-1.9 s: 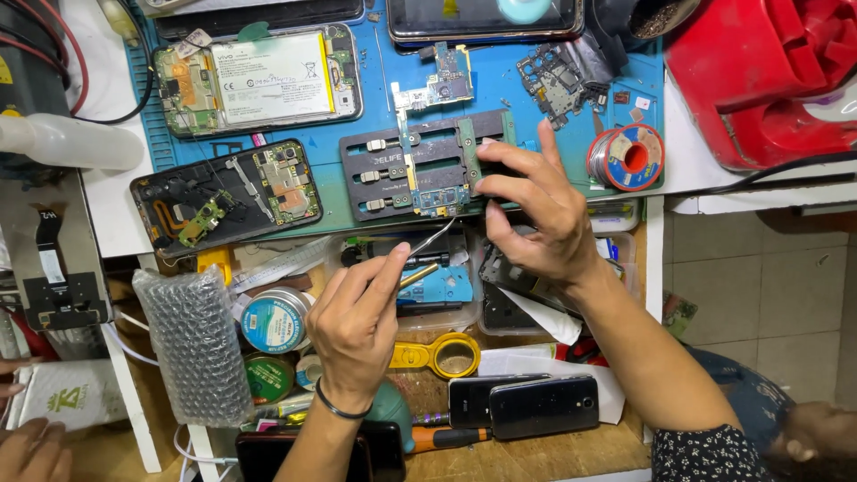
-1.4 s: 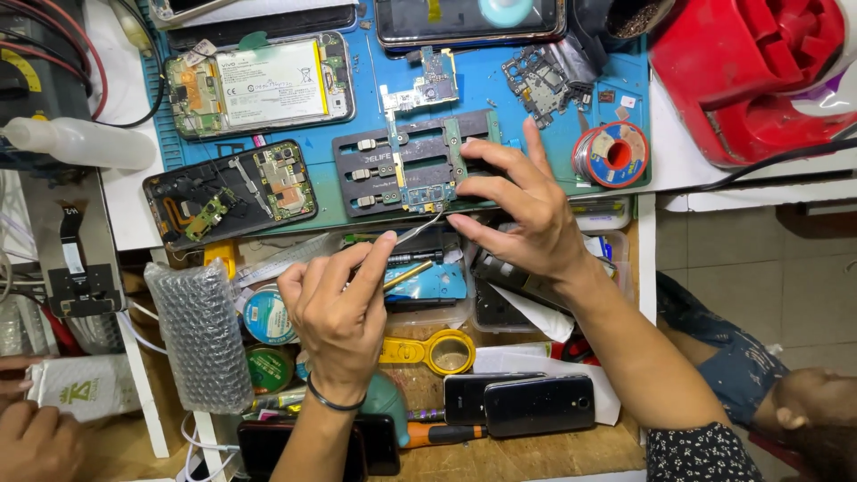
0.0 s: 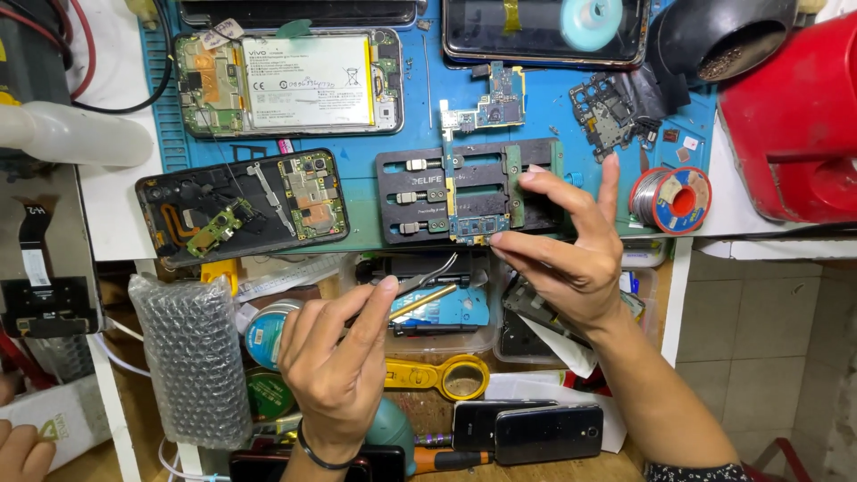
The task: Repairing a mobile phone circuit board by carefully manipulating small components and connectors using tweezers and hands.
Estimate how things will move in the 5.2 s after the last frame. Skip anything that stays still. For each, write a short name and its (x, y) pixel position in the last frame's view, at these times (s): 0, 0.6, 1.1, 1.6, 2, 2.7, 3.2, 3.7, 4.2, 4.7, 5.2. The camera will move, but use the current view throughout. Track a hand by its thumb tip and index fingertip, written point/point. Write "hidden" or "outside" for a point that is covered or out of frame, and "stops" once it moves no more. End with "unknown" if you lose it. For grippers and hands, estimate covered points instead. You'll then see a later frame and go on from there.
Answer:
curved metal tweezers: (410, 284) (410, 284) (439, 287) (444, 279) stops
left hand: (382, 302)/(389, 283) (384, 300)/(389, 283) (399, 301)/(424, 283) (402, 296)/(431, 274) (399, 294)/(431, 271) (409, 289)/(432, 269) (408, 287)/(428, 267) (407, 292)/(434, 269) (397, 291)/(433, 268) (407, 293)/(434, 270) (407, 291)/(432, 269)
right hand: (497, 241)/(494, 237) (497, 241)/(494, 238) (511, 234)/(514, 227) (502, 244)/(502, 234) (516, 251)/(497, 239) (523, 256)/(497, 240) (523, 255)/(497, 241) (522, 255)/(495, 242) (522, 256)/(495, 240) (527, 254)/(501, 236) (542, 249)/(516, 223)

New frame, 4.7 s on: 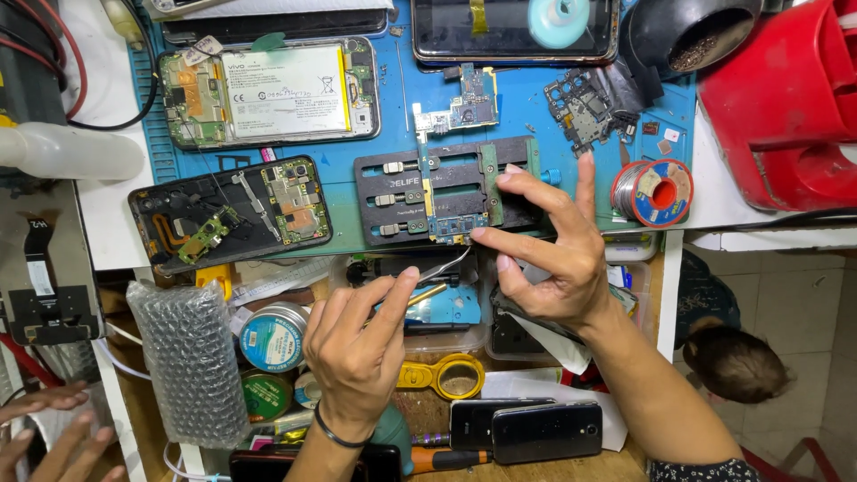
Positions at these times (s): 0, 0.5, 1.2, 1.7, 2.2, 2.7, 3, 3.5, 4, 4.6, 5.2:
curved metal tweezers: (426, 276) (423, 274) (423, 275) (423, 277) (420, 277) (416, 277) (416, 275) (415, 276) (413, 275) (424, 295) (425, 331)
left hand: (388, 293)/(412, 270) (389, 291)/(410, 269) (392, 292)/(410, 268) (392, 292)/(409, 271) (389, 292)/(406, 272) (388, 290)/(401, 271) (388, 291)/(400, 270) (386, 292)/(401, 270) (385, 291)/(397, 270) (399, 305)/(414, 288) (417, 332)/(415, 321)
right hand: (504, 251)/(477, 234) (518, 246)/(491, 221) (516, 255)/(484, 237) (511, 258)/(475, 243) (511, 259)/(472, 244) (511, 257)/(471, 243) (510, 256)/(472, 242) (511, 256)/(471, 242) (510, 261)/(475, 241) (564, 236)/(569, 230) (574, 226)/(580, 226)

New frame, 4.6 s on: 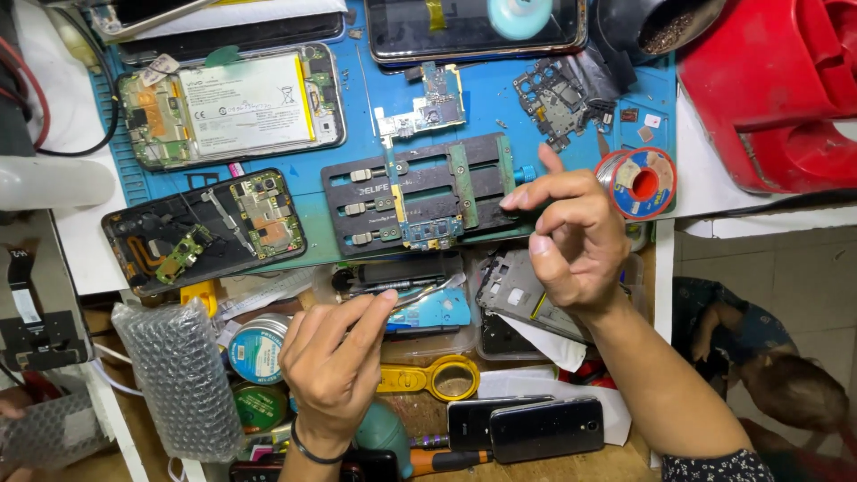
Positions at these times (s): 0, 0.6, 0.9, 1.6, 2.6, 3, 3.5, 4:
curved metal tweezers: (402, 301) (401, 340) (352, 360) (473, 409) (447, 388) (437, 344) (422, 353) (380, 374)
left hand: (377, 314)/(391, 296) (393, 341)/(390, 330) (350, 387)/(344, 353) outside/(469, 458) unknown
right hand: (539, 234)/(543, 228) (549, 224)/(555, 224) (543, 218)/(535, 217) (485, 405)/(440, 391) (420, 371)/(409, 361) (425, 339)/(405, 323) (411, 350)/(390, 334) (384, 395)/(367, 357)

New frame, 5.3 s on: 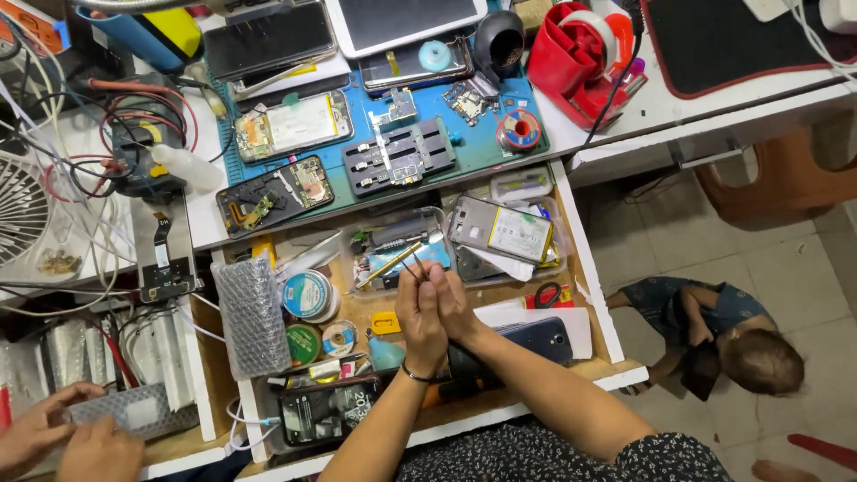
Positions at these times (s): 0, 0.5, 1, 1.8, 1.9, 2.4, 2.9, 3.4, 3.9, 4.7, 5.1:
curved metal tweezers: (420, 274) (432, 237) (395, 256) (390, 243) (392, 251) (390, 252) (378, 254) (385, 249) (383, 257) (380, 244) (375, 256)
left hand: (426, 282)/(436, 262) (434, 247)/(446, 233) (398, 250)/(398, 252) (410, 254)/(412, 241) (408, 255)/(407, 250) (412, 256)/(405, 251) (402, 253)/(391, 258) (405, 250)/(397, 237) (406, 258)/(406, 244) (390, 252)/(385, 238) (391, 255)/(388, 244)
right hand: (434, 256)/(415, 286) (441, 232)/(437, 276) (411, 257)/(418, 291) (423, 259)/(431, 286) (419, 261)/(419, 294) (413, 261)/(407, 296) (402, 267)/(413, 300) (413, 260)/(426, 295) (415, 264)/(434, 301) (416, 261)/(433, 302) (406, 272)/(423, 312)

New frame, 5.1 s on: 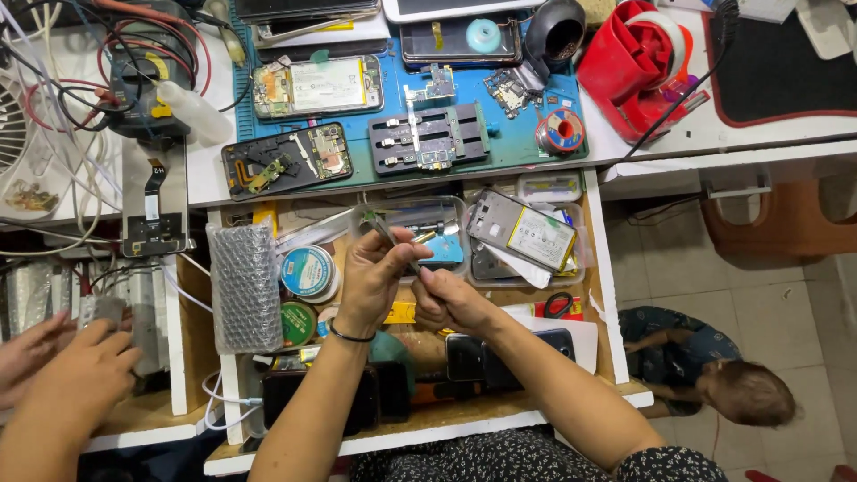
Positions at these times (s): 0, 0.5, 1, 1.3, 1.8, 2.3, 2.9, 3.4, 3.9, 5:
right hand: (425, 266)/(436, 311) (417, 271)/(423, 296) (425, 258)/(424, 284) (410, 278)/(422, 299) (420, 258)/(424, 288) (426, 255)/(434, 299) (409, 273)/(417, 277) (424, 258)/(432, 292) (422, 259)/(430, 295) (435, 255)/(426, 289)

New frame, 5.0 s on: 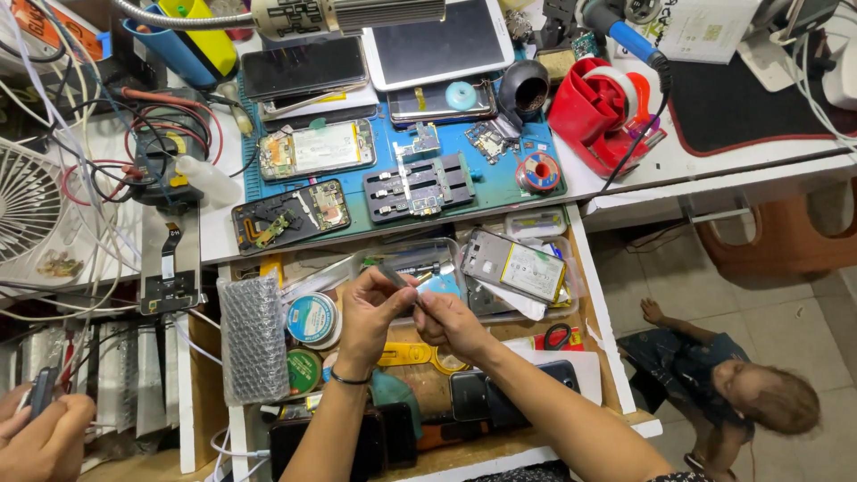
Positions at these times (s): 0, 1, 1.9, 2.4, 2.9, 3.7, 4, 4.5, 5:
left hand: (417, 290)/(404, 287) (415, 292)/(400, 297) (419, 280)/(408, 272) (413, 279)/(404, 270) (408, 285)/(409, 264) (414, 287)/(411, 275) (409, 282)/(399, 274) (412, 284)/(407, 263) (417, 290)/(408, 256)
right hand: (427, 293)/(420, 326) (424, 295)/(430, 345) (420, 285)/(428, 326) (421, 290)/(430, 330) (425, 295)/(435, 334) (421, 297)/(430, 339) (415, 299)/(424, 332) (422, 299)/(428, 339) (426, 294)/(436, 331)

